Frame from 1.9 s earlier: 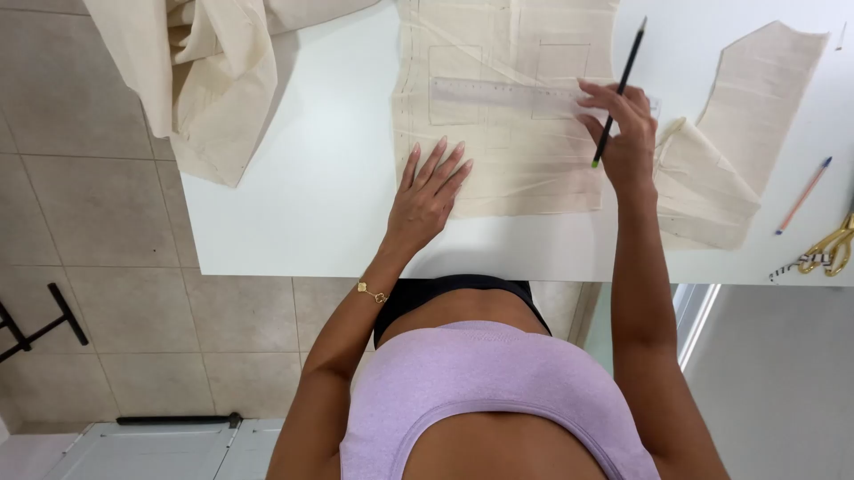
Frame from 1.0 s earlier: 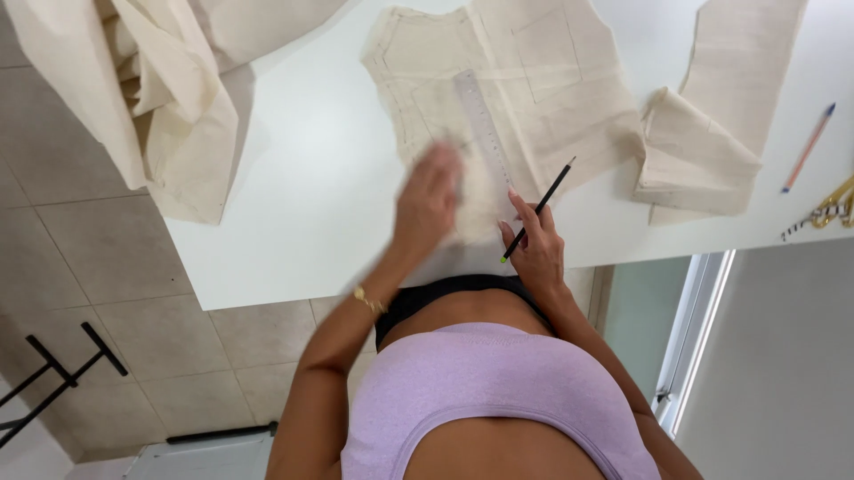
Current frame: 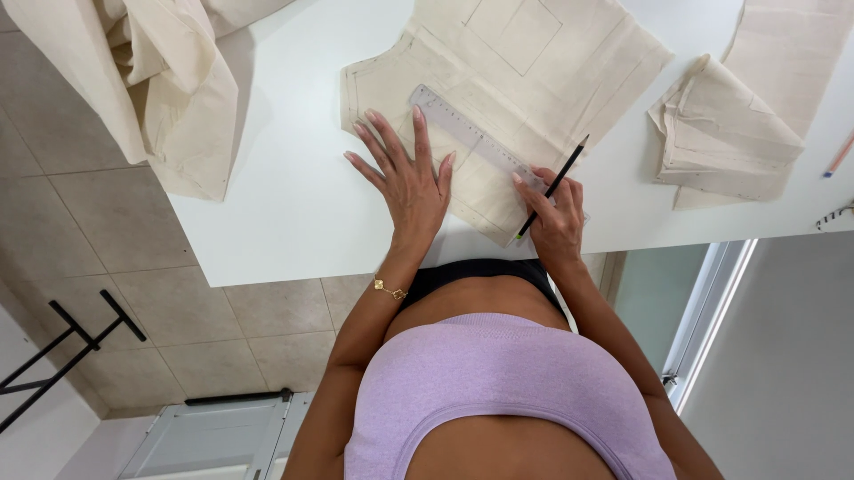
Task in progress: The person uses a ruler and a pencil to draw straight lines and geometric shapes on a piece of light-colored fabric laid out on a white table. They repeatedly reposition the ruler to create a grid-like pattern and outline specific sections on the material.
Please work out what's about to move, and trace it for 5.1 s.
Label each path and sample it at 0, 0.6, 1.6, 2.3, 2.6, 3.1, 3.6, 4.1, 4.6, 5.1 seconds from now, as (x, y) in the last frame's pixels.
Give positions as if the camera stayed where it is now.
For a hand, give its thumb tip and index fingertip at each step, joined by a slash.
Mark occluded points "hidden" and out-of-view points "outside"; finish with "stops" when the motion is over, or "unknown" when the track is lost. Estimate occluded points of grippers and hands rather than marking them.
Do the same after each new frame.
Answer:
black pencil with green end: (552, 188) (550, 188) (572, 205) (575, 206) (574, 206) (578, 205) (580, 157) (579, 169) (578, 169) (541, 158)
clear plastic ruler: (496, 153) (502, 157) (519, 171) stops
left hand: (453, 150)/(418, 110) (456, 150)/(429, 110) (473, 181)/(475, 141) (477, 186)/(492, 154) stops
right hand: (528, 189)/(516, 178) (532, 189)/(519, 179) (546, 204)/(534, 196) (551, 203)/(538, 195) (552, 204)/(537, 196) (546, 203)/(545, 190) (566, 139)/(563, 148) (562, 150)/(547, 157) (560, 150)/(546, 159) (520, 137)/(510, 141)

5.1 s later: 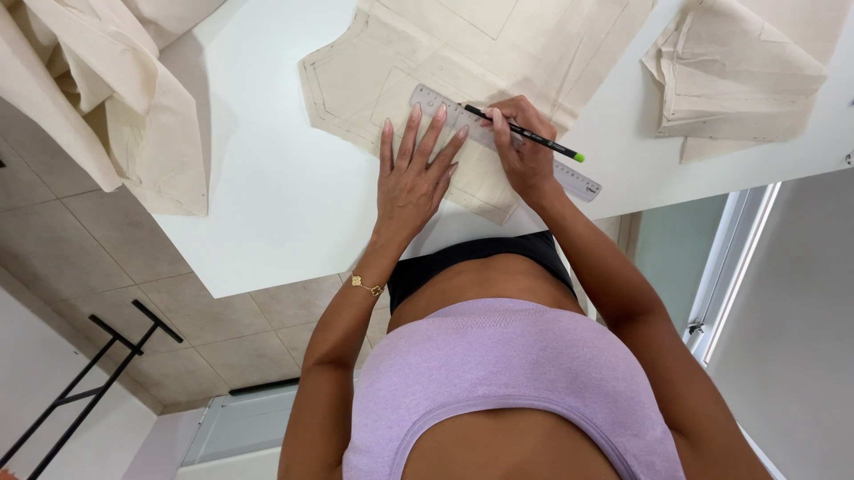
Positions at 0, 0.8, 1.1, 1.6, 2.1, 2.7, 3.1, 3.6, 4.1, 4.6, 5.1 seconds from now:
black pencil with green end: (522, 131) (568, 91) (564, 140) (561, 142) (558, 146) (493, 88) (493, 92) (535, 124) (530, 184) (608, 140) (559, 107)
clear plastic ruler: (506, 143) (508, 141) (507, 142) (508, 142) (508, 143) (507, 143) (505, 142) (506, 143) (508, 144) (586, 40) (513, 87)
cream fabric piece with drawn rectangles: (483, 64) (483, 64) (483, 64) (483, 64) (483, 64) (483, 64) (483, 64) (483, 64) (483, 64) (462, 56) (466, 71)
left hand: (459, 162)/(471, 130) (452, 159)/(468, 129) (458, 161)/(471, 130) (459, 161)/(472, 130) (458, 162)/(472, 130) (452, 160)/(464, 130) (451, 159)/(464, 130) (453, 161)/(467, 129) (459, 163)/(471, 129) (529, 170)/(545, 133) (492, 212)/(491, 198)
right hand: (496, 111)/(486, 116) (526, 77)/(518, 67) (516, 119)/(521, 124) (512, 123)/(519, 127) (512, 124)/(518, 128) (444, 82)/(445, 87) (445, 84)/(442, 86) (513, 82)/(499, 75) (524, 160)/(521, 159) (615, 112)/(624, 108) (545, 99)/(547, 96)

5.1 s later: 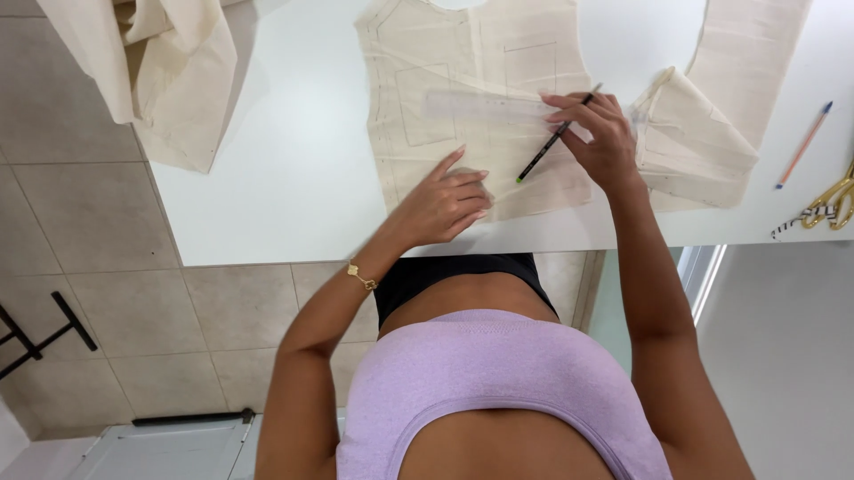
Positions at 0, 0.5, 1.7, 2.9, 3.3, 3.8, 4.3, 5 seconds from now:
black pencil with green end: (559, 132) (569, 129) (531, 194) (534, 199) (534, 200) (557, 187) (469, 148) (500, 150)
clear plastic ruler: (523, 109) (533, 105) (501, 167) (508, 172) stops
left hand: (487, 217)/(486, 207) (400, 168)/(399, 141) (460, 231)/(460, 193) (460, 226)/(470, 193) stops
right hand: (548, 124)/(551, 121) (553, 120)/(566, 126) (511, 175)/(527, 186) (511, 181)/(530, 191) (512, 181)/(530, 190) (533, 180)/(534, 166) (431, 148)/(430, 159) (462, 145)/(471, 157)

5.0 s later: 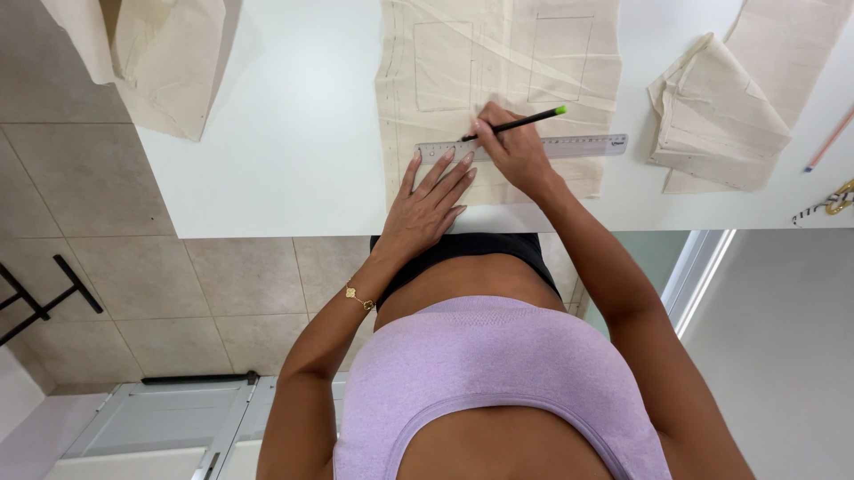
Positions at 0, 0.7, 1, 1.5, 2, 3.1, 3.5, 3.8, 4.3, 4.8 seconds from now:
black pencil with green end: (511, 125) (529, 131) (499, 129) (574, 126) (558, 120) (561, 119) (552, 72) (542, 53) (546, 55) (482, 54)
clear plastic ruler: (522, 149) (522, 150) (522, 149) (520, 135) (527, 73) stops
left hand: (469, 205)/(479, 171) (468, 206)/(478, 171) (468, 205)/(479, 172) (474, 197)/(477, 156) (474, 143)/(478, 97) stops
right hand: (471, 118)/(480, 133) (490, 120)/(487, 136) (459, 123)/(465, 134) (549, 107)/(540, 96) (544, 109)/(540, 90) (548, 103)/(544, 89) (524, 52)/(502, 51) (511, 42)/(504, 54) (514, 41)/(507, 61) (447, 49)/(447, 65)

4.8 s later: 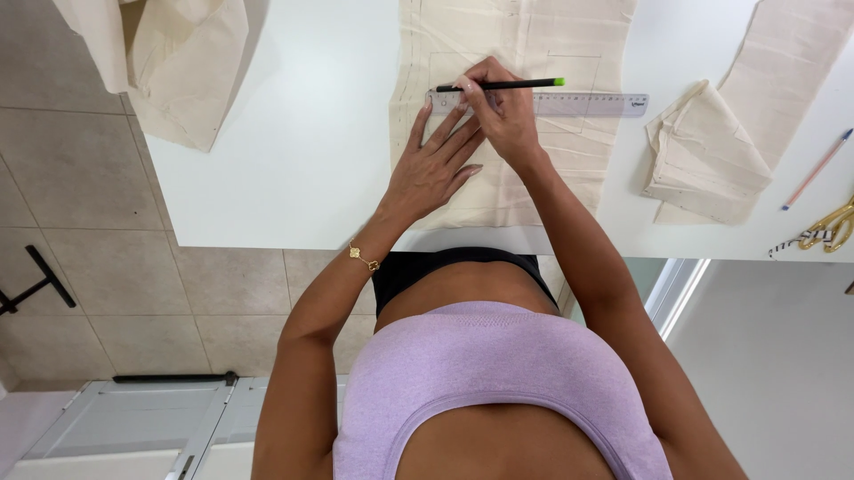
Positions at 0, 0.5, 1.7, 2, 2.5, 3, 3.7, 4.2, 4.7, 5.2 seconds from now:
black pencil with green end: (496, 85) (589, 143) (454, 220) (502, 139) (489, 118) (486, 120) (470, 179) (474, 163) (475, 159) (502, 153)
clear plastic ruler: (538, 104) (523, 131) (420, 150) (410, 144) (414, 149) (416, 149) (415, 149) (415, 148) (390, 137) (391, 137)
left hand: (483, 165)/(487, 123) (464, 166)/(477, 143) (413, 150)/(415, 114) (407, 161)/(415, 104) (419, 178)/(420, 116) (420, 177)/(422, 116) (419, 176)/(423, 117) (420, 174)/(423, 118) (388, 147)/(418, 123) (426, 167)/(429, 131)
right hand: (463, 78)/(462, 93) (570, 132)/(568, 127) (423, 229)/(437, 216) (485, 120)/(462, 90) (468, 93)/(448, 103) (462, 95)/(446, 104) (442, 155)/(438, 167) (444, 140)/(439, 149) (452, 135)/(456, 124) (490, 127)/(482, 127)

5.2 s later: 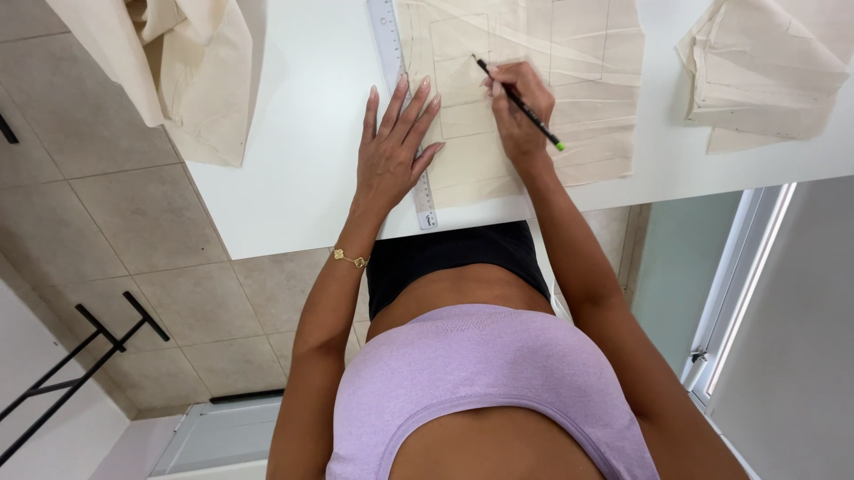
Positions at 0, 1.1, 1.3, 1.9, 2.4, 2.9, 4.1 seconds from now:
black pencil with green end: (518, 103) (531, 131) (501, 168) (539, 150) (685, 179) (746, 161) (720, 176)
clear plastic ruler: (404, 113) (404, 113) (404, 113) (404, 113) (404, 113) (404, 113) (445, 122)
left hand: (444, 137)/(439, 98) (446, 135)/(449, 107) (446, 136)/(449, 107) (447, 140)/(449, 108) (385, 124)/(403, 103) (362, 164)/(353, 150) (473, 224)/(469, 232)
right hand: (500, 79)/(491, 80) (511, 106)/(502, 109) (484, 151)/(473, 151) (514, 127)/(507, 128) (674, 150)/(665, 149) (723, 126)/(699, 139) (721, 120)/(702, 112)

